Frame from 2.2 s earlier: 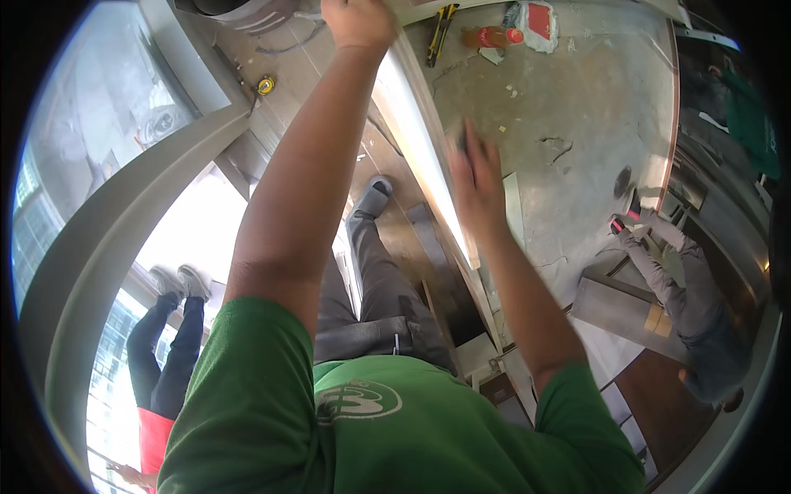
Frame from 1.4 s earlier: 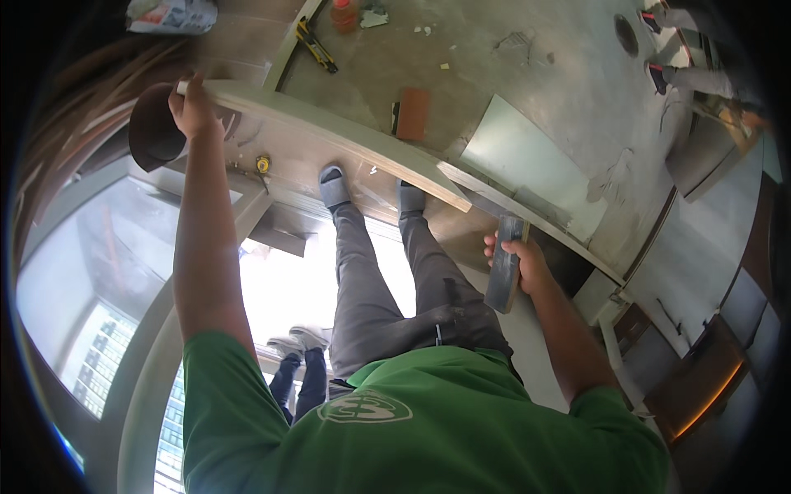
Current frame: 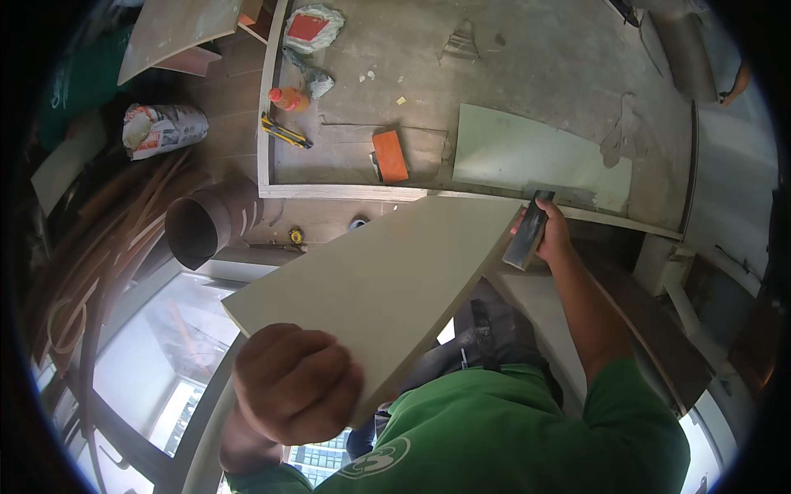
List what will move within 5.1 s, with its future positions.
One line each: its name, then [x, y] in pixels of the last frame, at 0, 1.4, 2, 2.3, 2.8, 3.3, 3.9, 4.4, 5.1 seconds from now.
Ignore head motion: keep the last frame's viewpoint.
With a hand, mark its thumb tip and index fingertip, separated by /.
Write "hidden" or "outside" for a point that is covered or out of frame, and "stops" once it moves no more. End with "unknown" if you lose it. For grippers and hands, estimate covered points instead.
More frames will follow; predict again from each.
white laminated plywood board: [377, 284] [549, 268] [477, 281] [464, 277] [436, 267] [441, 267] [448, 275] [447, 282] [468, 288]
dark sanding block: [529, 230] [560, 285] [565, 271] [572, 263] [577, 245] [570, 232] [563, 233] [557, 230] [566, 222]
left hand: [378, 388]/[358, 377] [525, 309]/[526, 278] [464, 323]/[437, 305] [441, 306]/[408, 283] [417, 281]/[372, 259] [408, 279]/[361, 244] [420, 285]/[372, 256] [425, 296]/[379, 265] [448, 298]/[416, 259]
right hand: [539, 200]/[528, 203] [549, 274]/[553, 263] [551, 264]/[556, 252] [560, 266]/[564, 244] [565, 254]/[571, 231] [561, 248]/[568, 232] [556, 250]/[563, 234] [544, 248]/[552, 235] [556, 239]/[562, 226]

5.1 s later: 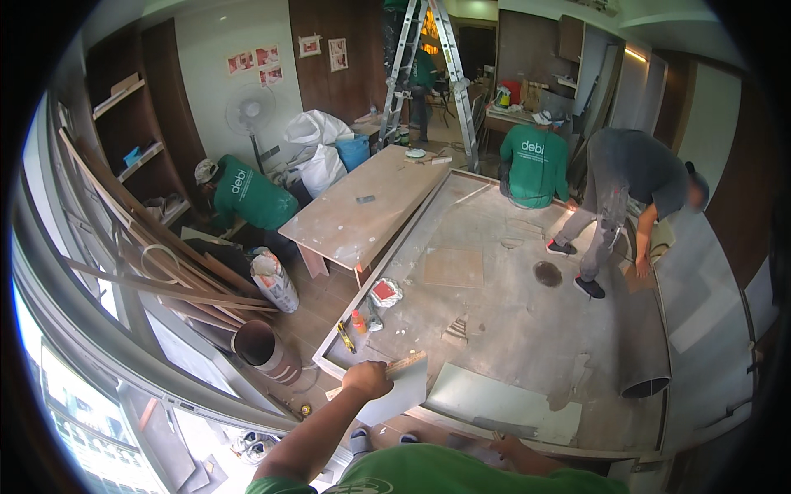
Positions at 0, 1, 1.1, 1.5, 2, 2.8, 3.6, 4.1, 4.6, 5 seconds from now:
left hand: [388, 382]/[382, 371] [387, 392]/[381, 380] [388, 392]/[385, 381] [385, 395]/[380, 385] [387, 395]/[381, 384] [389, 395]/[381, 385] [386, 397]/[377, 389] stops

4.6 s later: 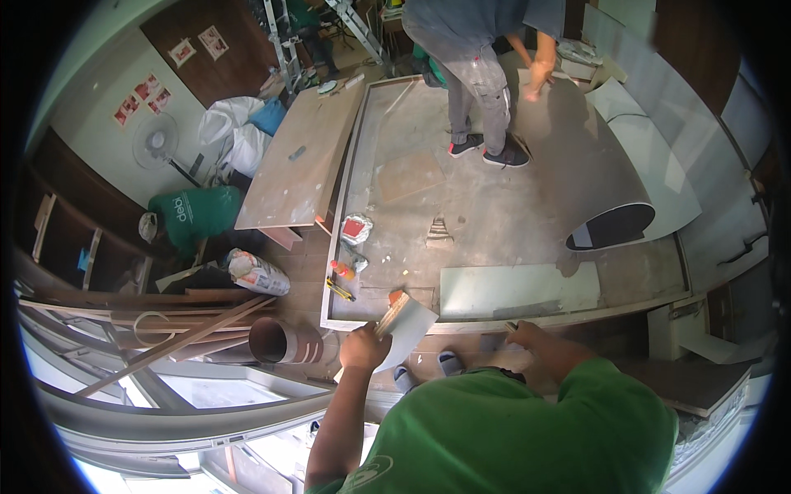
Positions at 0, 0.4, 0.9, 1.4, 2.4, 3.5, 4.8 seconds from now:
left hand: [389, 337]/[376, 331] [391, 338]/[376, 333] [389, 339]/[376, 334] [388, 340]/[375, 335] [388, 350]/[377, 344] [383, 354]/[370, 351] [388, 356]/[376, 352]

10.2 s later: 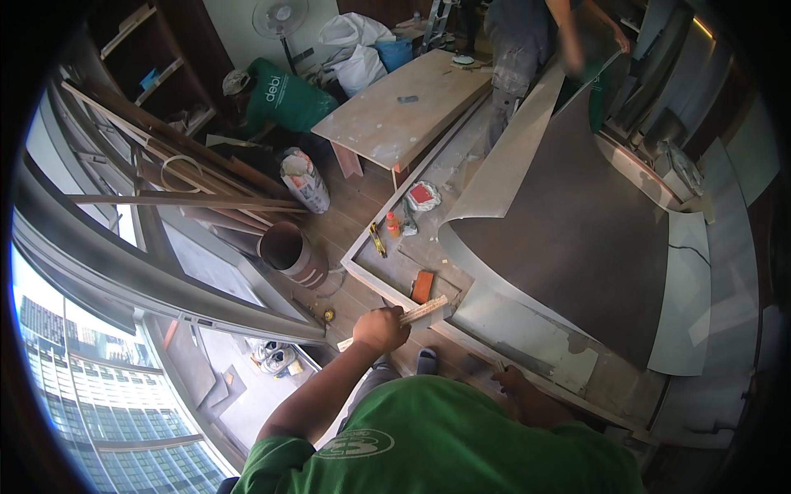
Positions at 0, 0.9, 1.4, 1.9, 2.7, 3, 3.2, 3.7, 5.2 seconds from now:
left hand: [407, 328]/[399, 319] [407, 328]/[396, 320] [405, 328]/[393, 322] [406, 329]/[394, 320] [407, 326]/[396, 317] [405, 327]/[394, 319] [405, 327]/[394, 318] [405, 326]/[394, 317] [413, 312]/[405, 295]

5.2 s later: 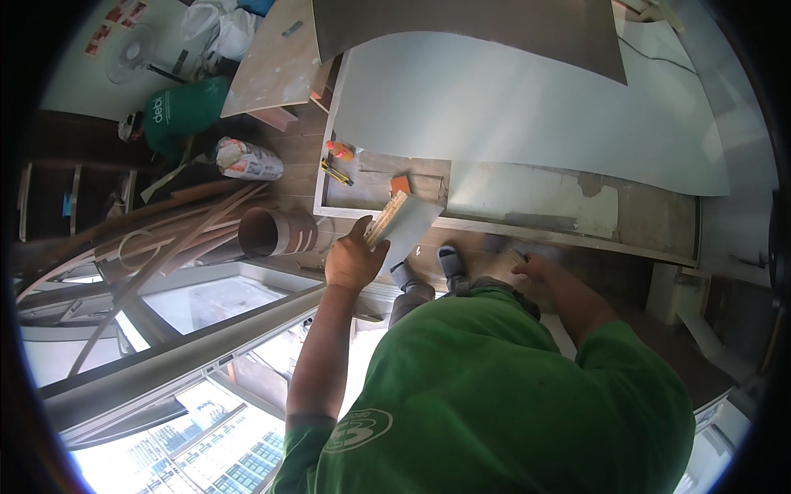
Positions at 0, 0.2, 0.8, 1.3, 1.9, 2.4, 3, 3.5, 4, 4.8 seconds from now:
white laminated plywood board: [398, 230] [400, 227] [393, 220] [393, 195] [396, 192] [391, 195] [391, 191] [388, 196] stops
dark sanding block: [522, 258] [521, 255] [502, 254] [457, 217] [454, 211] [445, 214] [445, 215] [442, 211] [430, 198] [425, 183]
left hand: [385, 241]/[369, 227] [386, 241]/[372, 223] [374, 222]/[367, 198] [368, 199]/[360, 186] [371, 209]/[368, 202] [365, 215]/[366, 203] [360, 202]/[358, 197] [358, 207]/[355, 202] [361, 202]/[359, 199] [368, 214]/[364, 206]
right hand: [513, 273]/[524, 260] [512, 268]/[524, 258] [496, 258]/[500, 253] [455, 222]/[460, 223] [455, 213]/[453, 220] [449, 216]/[447, 220] [451, 218]/[448, 219] [444, 218]/[445, 213] [431, 214]/[436, 203] [421, 206]/[433, 186]

